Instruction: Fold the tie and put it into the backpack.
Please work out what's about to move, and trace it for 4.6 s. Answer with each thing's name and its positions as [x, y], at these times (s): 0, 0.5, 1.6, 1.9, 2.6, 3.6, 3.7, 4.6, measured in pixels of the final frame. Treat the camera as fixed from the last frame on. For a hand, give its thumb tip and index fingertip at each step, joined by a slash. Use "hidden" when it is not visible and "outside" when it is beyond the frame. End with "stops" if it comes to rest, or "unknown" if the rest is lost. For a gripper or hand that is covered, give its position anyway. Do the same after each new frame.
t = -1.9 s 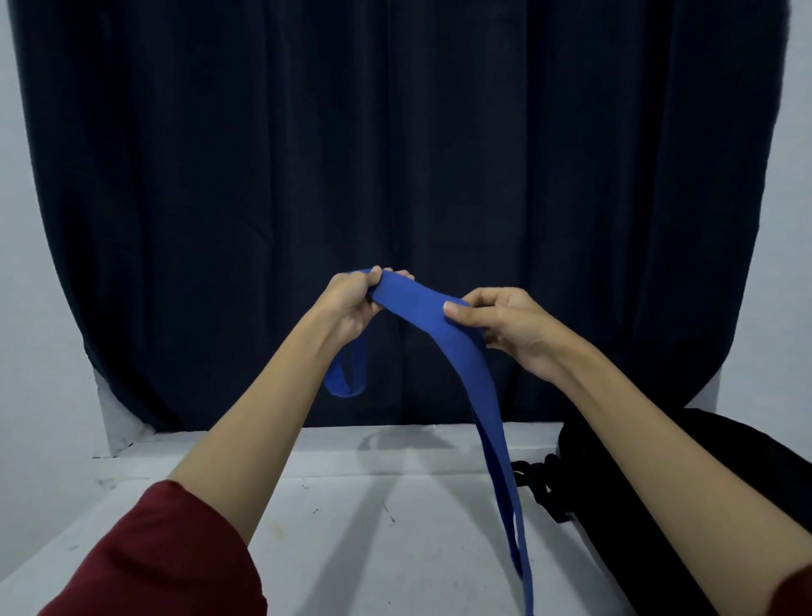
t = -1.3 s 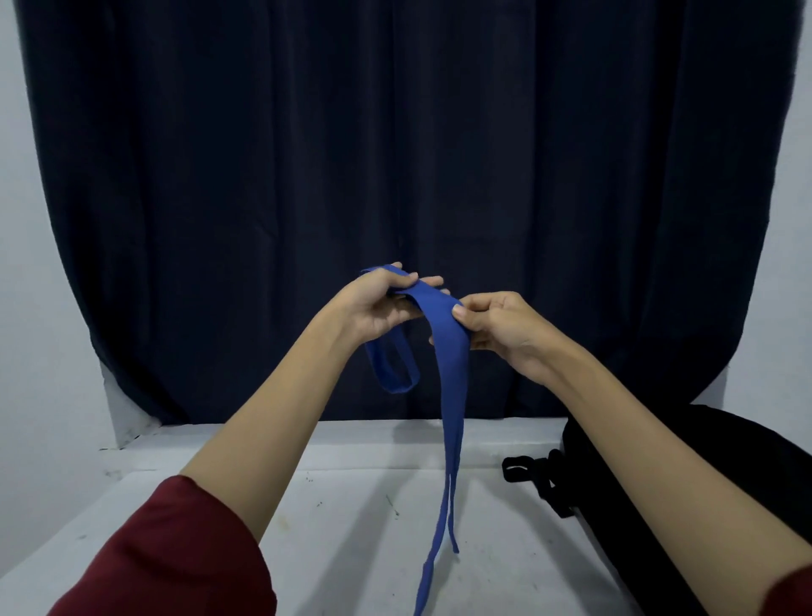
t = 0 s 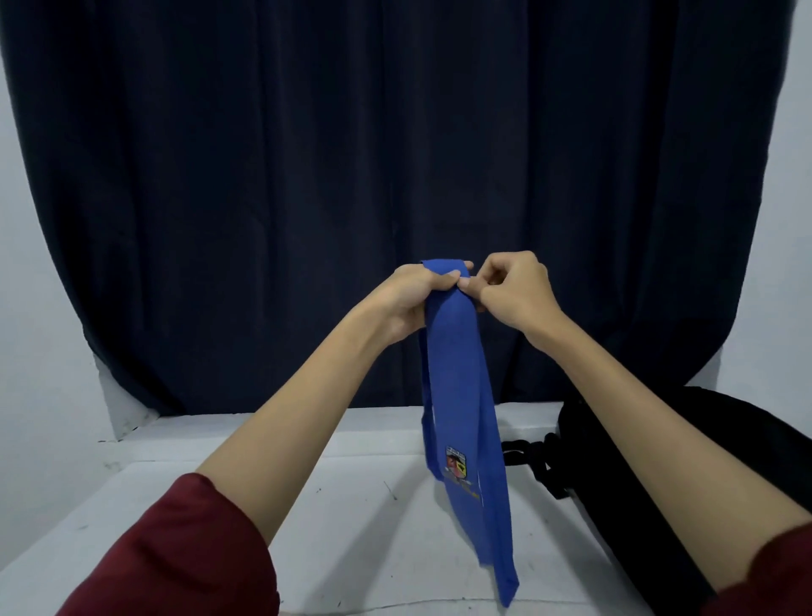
blue necktie with crest: [459, 381] [470, 391] [461, 383] [468, 385] [460, 391] [480, 397] [477, 394] [469, 406]
left hand: [458, 275]/[473, 269] [454, 262]/[466, 272] [446, 257]/[463, 267] [448, 250]/[464, 288] [468, 328]/[485, 341] [495, 391]/[506, 391] [490, 394]/[493, 399] [441, 280]/[458, 267]
right hand: [458, 276]/[474, 293] [458, 295]/[463, 300] [465, 272]/[465, 297] [462, 273]/[458, 290] [484, 265]/[489, 277] [473, 257]/[480, 243] [476, 256]/[484, 243] [461, 281]/[462, 277]

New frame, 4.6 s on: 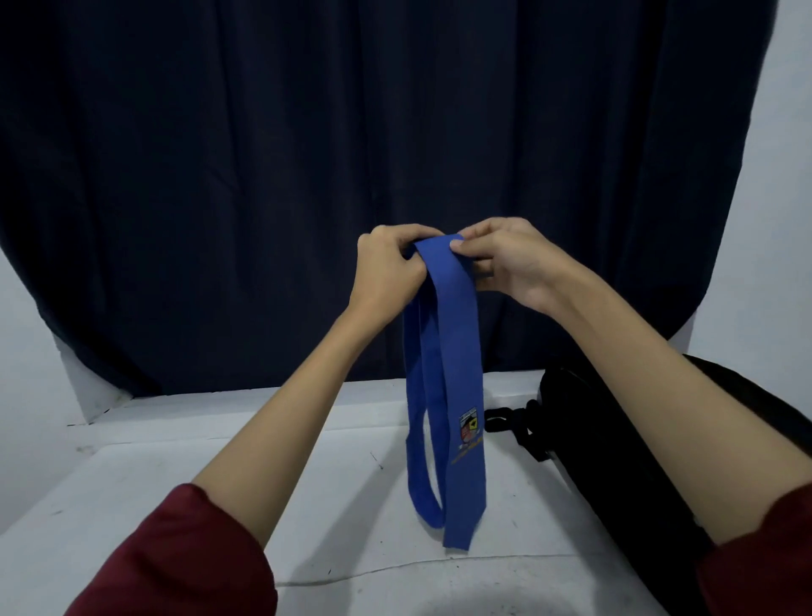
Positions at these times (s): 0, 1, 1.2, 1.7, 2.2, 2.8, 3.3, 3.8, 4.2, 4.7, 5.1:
blue necktie with crest: [457, 375] [452, 374] [450, 368] [443, 372] [445, 364] [449, 363] [443, 350] [442, 340] [442, 355] [434, 349] [434, 366]
left hand: [427, 245]/[445, 232] [435, 256]/[449, 259] [436, 243]/[446, 233] [434, 246]/[451, 235] [433, 245]/[457, 233] [472, 337]/[484, 336] [461, 437]/[465, 427] [459, 413]/[460, 400] [459, 391]/[467, 383] [453, 353]/[464, 353] [451, 353]/[460, 362]
right hand: [448, 246]/[450, 242] [444, 240]/[461, 226] [441, 247]/[453, 242] [441, 249]/[445, 244] [439, 251]/[447, 245] [441, 220]/[447, 213] [452, 216]/[458, 207] [445, 214]/[451, 205] [444, 220]/[451, 211] [443, 222]/[449, 213] [463, 228]/[469, 220]

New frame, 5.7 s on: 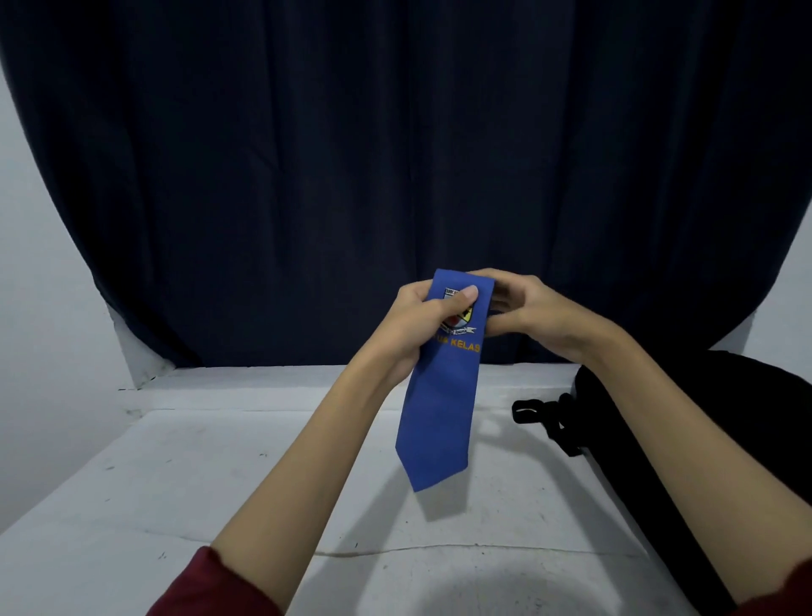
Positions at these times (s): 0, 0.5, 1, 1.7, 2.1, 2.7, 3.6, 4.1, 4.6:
blue necktie with crest: [444, 371] [454, 384] [476, 376] [477, 370] [485, 373] [471, 368] [481, 326] [485, 361] [558, 423]
left hand: [478, 290]/[485, 294] [476, 309]/[483, 322] [475, 304]/[480, 305] [479, 325]/[487, 328] [487, 339]/[499, 338] [469, 313]/[472, 304] [465, 275]/[456, 271] [467, 309]/[486, 308] [534, 381]/[547, 383]
right hand: [472, 335]/[449, 294] [486, 300]/[465, 283] [479, 324]/[466, 313] [503, 298]/[485, 277] [512, 296]/[495, 279] [487, 326]/[464, 330] [481, 341]/[463, 346] [495, 407]/[487, 416] [630, 445]/[628, 473]

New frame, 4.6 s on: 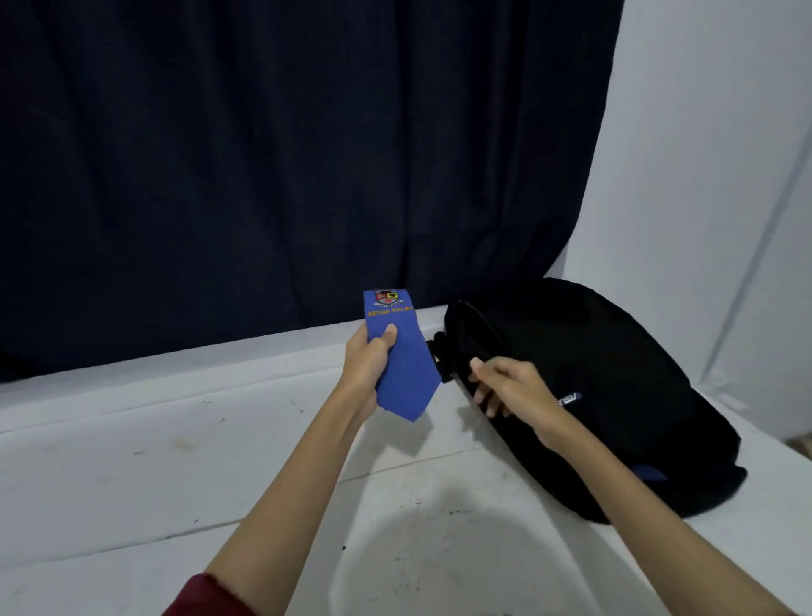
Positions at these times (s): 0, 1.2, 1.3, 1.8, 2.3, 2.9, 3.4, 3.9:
blue necktie with crest: [402, 356] [515, 336] [518, 332] [519, 340] stops
black ASUS backpack: [596, 394] [672, 358] [672, 356] [661, 352] [659, 357] [631, 364] [612, 360] [581, 357]
left hand: [393, 325]/[403, 325] [494, 329]/[488, 321] [498, 326]/[484, 315] [513, 341]/[475, 312] [506, 356]/[484, 346] [461, 334]/[451, 337] [452, 333]/[445, 340] [389, 333]/[386, 337]
right hand: [469, 362]/[470, 385] [560, 340]/[578, 336] [558, 340]/[578, 336] [549, 344]/[568, 339] [547, 348]/[565, 344] [547, 350]/[565, 344] [499, 326]/[506, 324] [453, 321]/[475, 320]

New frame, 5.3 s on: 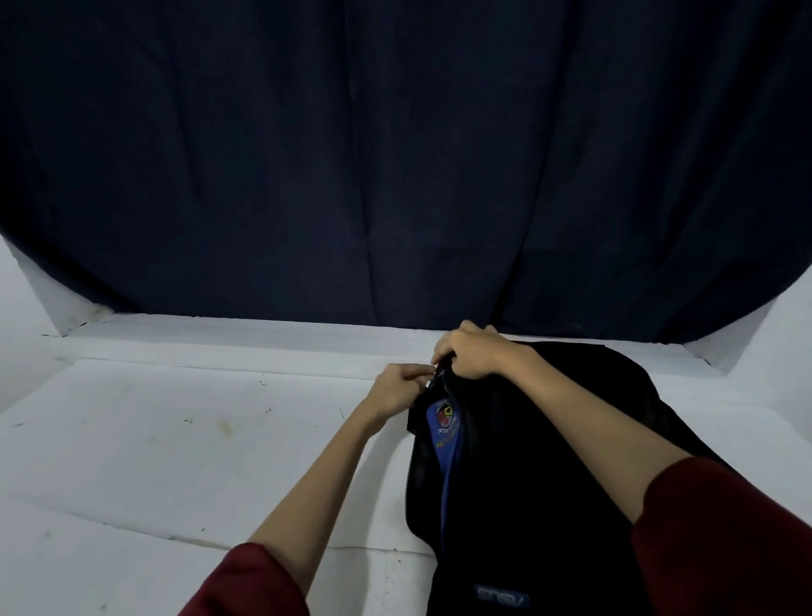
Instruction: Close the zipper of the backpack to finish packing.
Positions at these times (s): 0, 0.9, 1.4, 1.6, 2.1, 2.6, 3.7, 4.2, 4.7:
black ASUS backpack: [565, 489] [565, 531] outside outside outside outside [627, 584] [603, 575] [615, 581]
left hand: [423, 382]/[435, 375] [411, 411]/[413, 415] [434, 537]/[444, 549] [451, 573]/[448, 594] [462, 605]/outside [493, 594]/[530, 612] [465, 476]/[456, 461] [422, 449]/[432, 441] [416, 454]/[418, 465]
right hand: [452, 362]/[425, 363] [449, 382]/[405, 390] [470, 480]/[427, 474] [485, 471]/[469, 468] outside outside [501, 439]/[453, 427] [450, 414]/[440, 429] [453, 424]/[441, 415]

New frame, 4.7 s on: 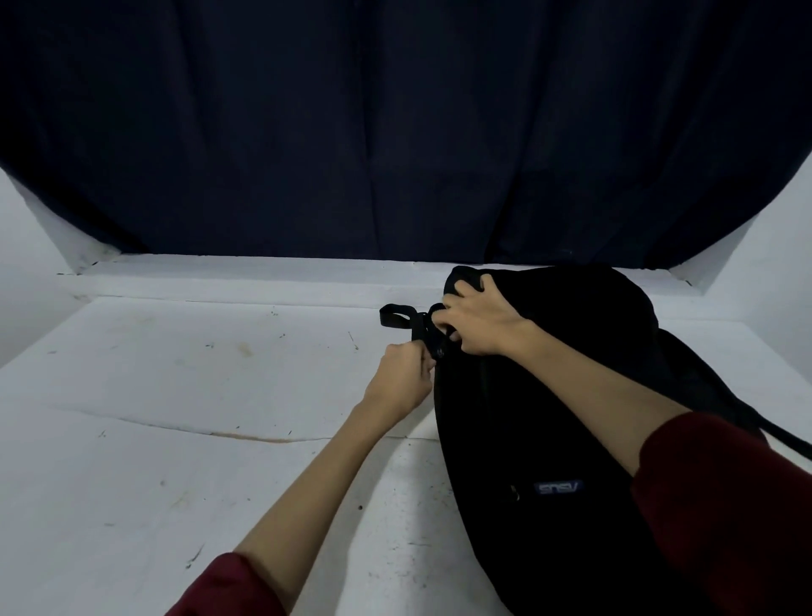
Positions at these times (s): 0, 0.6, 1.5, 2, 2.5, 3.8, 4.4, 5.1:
black ASUS backpack: [590, 445] [604, 462] [651, 498] [642, 489] [630, 479] [617, 472] [621, 472] [628, 482]
left hand: [422, 357]/[424, 367] [450, 506]/[445, 535] [534, 614]/outside [515, 562]/[504, 557] outside/[579, 555] [715, 603]/[693, 600] [714, 593]/[698, 559] [693, 587]/[683, 589]
right hand: [454, 332]/[443, 325] [459, 366]/[438, 366] outside [618, 614]/outside [656, 613]/outside [750, 503]/[803, 565] [786, 541]/outside [732, 604]/outside

